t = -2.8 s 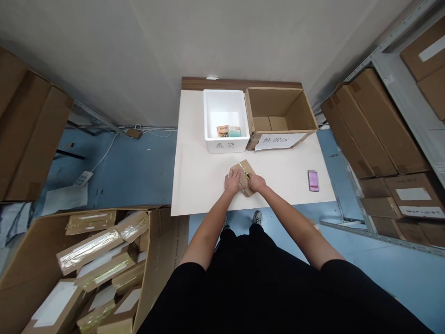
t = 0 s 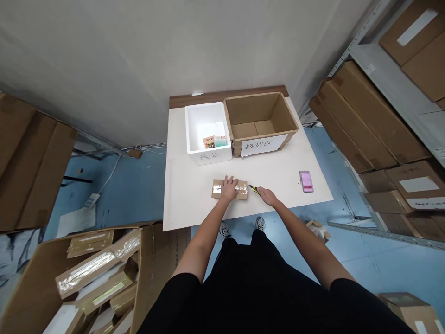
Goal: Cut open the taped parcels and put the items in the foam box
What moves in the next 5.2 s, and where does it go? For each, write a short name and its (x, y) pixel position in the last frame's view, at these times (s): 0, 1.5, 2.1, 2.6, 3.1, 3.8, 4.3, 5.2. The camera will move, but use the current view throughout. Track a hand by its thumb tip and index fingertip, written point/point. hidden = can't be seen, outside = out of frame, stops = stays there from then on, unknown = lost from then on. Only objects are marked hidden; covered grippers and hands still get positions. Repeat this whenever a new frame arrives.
small taped cardboard parcel: (230, 189) (239, 186) (231, 191) stops
black and yellow utility knife: (255, 189) (242, 168) (248, 172) (249, 179) (249, 180) (253, 190) (255, 190) (253, 196)
left hand: (240, 191)/(238, 180) (239, 197)/(238, 186) (242, 199)/(236, 189) (233, 193)/(236, 189) (239, 200)/(240, 192) (238, 203)/(239, 189) (238, 203)/(239, 192) (241, 190)/(237, 182)
right hand: (258, 188)/(256, 193) (236, 171)/(243, 170) (241, 180)/(247, 176) (243, 183)/(249, 182) (243, 181)/(248, 183) (251, 193)/(255, 193) (252, 194)/(256, 194) (250, 199)/(249, 192)

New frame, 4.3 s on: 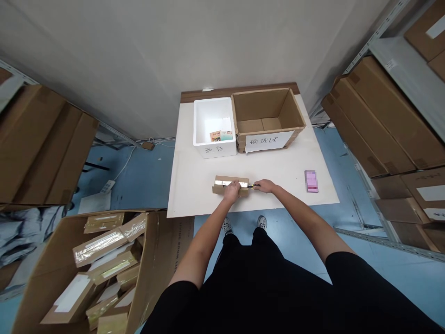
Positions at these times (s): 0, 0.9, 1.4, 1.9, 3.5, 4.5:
black and yellow utility knife: (255, 186) (253, 191) (261, 190) (257, 187) (280, 185) (280, 185)
left hand: (238, 197)/(240, 186) (241, 184)/(239, 177) (242, 184)/(239, 177) (237, 185)/(236, 176) unknown
right hand: (252, 189)/(257, 189) (250, 194)/(250, 187) (259, 194)/(262, 189) (246, 186)/(253, 185) (233, 184)/(239, 176) (242, 182)/(240, 180)

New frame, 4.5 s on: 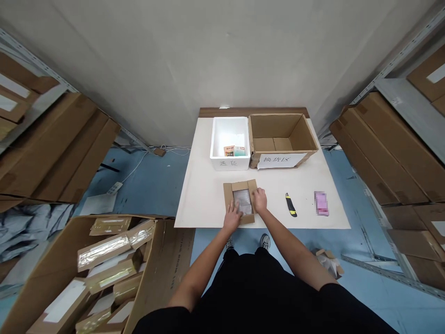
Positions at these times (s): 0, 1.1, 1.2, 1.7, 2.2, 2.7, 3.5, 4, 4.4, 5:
small taped cardboard parcel: (241, 202) (229, 199) (229, 199) (227, 197) (207, 194) stops
clear bubble wrap pouch: (242, 201) (229, 201) (230, 200) (224, 199) (247, 197) (244, 196) (247, 196) (280, 196) (287, 201) (287, 201)
left hand: (241, 218)/(242, 214) (226, 218)/(227, 217) (226, 218)/(227, 217) (226, 216)/(225, 216) (204, 213)/(207, 210) (241, 202)/(241, 198) (242, 203)/(241, 199) (247, 202)/(242, 200) (245, 204)/(243, 200) (250, 199)/(249, 197)
right hand: (253, 197)/(251, 195) (229, 207)/(226, 190) (228, 206)/(225, 190) (226, 195)/(223, 193) (249, 189)/(248, 189) (246, 197)/(246, 191) (251, 198)/(253, 195) (285, 204)/(290, 203) (253, 211)/(250, 199) (255, 204)/(254, 194)

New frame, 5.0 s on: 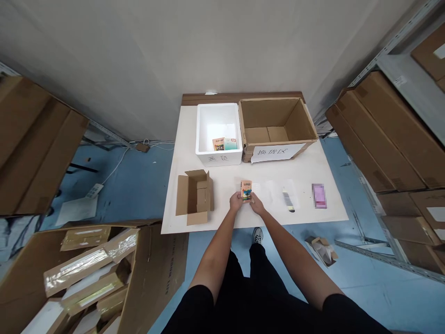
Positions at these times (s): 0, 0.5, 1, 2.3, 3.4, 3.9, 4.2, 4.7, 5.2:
small taped cardboard parcel: (195, 196) (195, 196) (195, 196) (195, 196) (195, 196) (200, 198) (203, 196) (235, 173) (410, 224)
clear bubble wrap pouch: (282, 196) (282, 196) (282, 196) (282, 196) (251, 197) (198, 195) (200, 199) (233, 184) (384, 223)
orange carded item pack: (246, 190) (248, 174) (248, 165) (219, 143) stops
left hand: (244, 198)/(243, 195) (241, 188)/(236, 177) (251, 182)/(247, 170) (214, 152)/(215, 149) (248, 206)/(249, 201) (200, 221)/(197, 212) (200, 220)/(199, 216) (226, 203)/(228, 202) (363, 235)/(363, 234)
right hand: (250, 203)/(249, 191) (257, 188)/(254, 179) (266, 183)/(263, 169) (245, 154)/(247, 148) (249, 197)/(250, 196) (195, 200)/(198, 196) (199, 209)/(202, 203) (238, 204)/(238, 205) (372, 245)/(372, 244)

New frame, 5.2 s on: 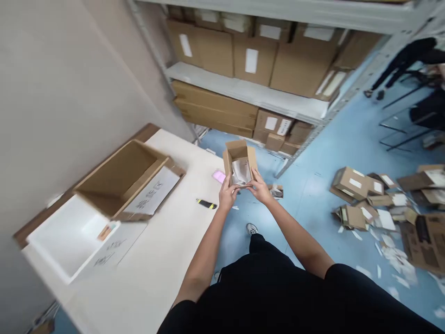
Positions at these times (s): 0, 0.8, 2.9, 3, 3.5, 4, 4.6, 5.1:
small taped cardboard parcel: (240, 164) (279, 186) stops
taped parcel with white label: hidden hidden outside outside outside (126, 296) (152, 258) (156, 253)
left hand: (238, 189)/(239, 188) (270, 170)/(272, 164) unknown
right hand: (247, 188)/(246, 187) (290, 170)/(288, 163) outside outside outside (147, 286)/(141, 278) (177, 258)/(169, 248) (172, 254)/(171, 240)

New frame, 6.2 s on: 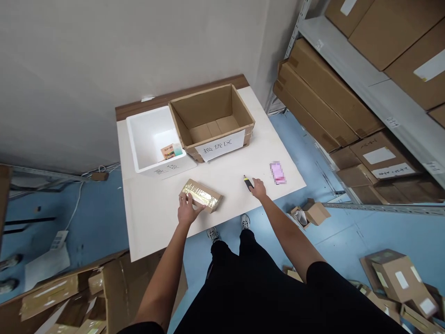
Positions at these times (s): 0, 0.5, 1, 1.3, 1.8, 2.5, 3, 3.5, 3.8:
black and yellow utility knife: (249, 184) (242, 179) (200, 184) (195, 191) (196, 191) (198, 193) (202, 195) (209, 199) (217, 201)
right hand: (250, 186)/(252, 179) (242, 186)/(242, 176) (200, 190)/(198, 180) (200, 195)/(192, 186) (201, 196)/(195, 188) (201, 196)/(195, 189) (205, 203)/(199, 191) (213, 206)/(207, 197) (221, 208)/(212, 199)

